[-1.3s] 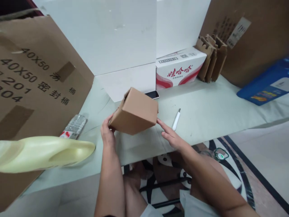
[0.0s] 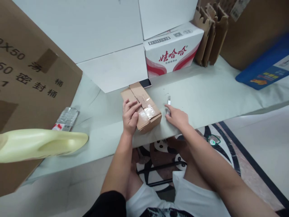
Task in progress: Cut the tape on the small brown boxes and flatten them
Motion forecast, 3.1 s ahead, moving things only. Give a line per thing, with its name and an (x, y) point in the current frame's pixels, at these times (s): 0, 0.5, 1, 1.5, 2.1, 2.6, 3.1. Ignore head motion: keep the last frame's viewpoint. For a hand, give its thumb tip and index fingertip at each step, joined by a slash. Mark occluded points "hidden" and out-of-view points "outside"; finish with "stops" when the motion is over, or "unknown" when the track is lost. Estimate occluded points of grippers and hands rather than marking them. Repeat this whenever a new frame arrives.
white utility knife: (168, 107) (174, 113) (161, 127) (155, 128) (161, 131) (161, 130) (187, 111)
right hand: (167, 114)/(165, 108) (178, 119)/(179, 115) (165, 129)/(161, 128) (161, 130)/(152, 130) (162, 130)/(154, 131) (165, 130)/(157, 132) (185, 118)/(180, 111)

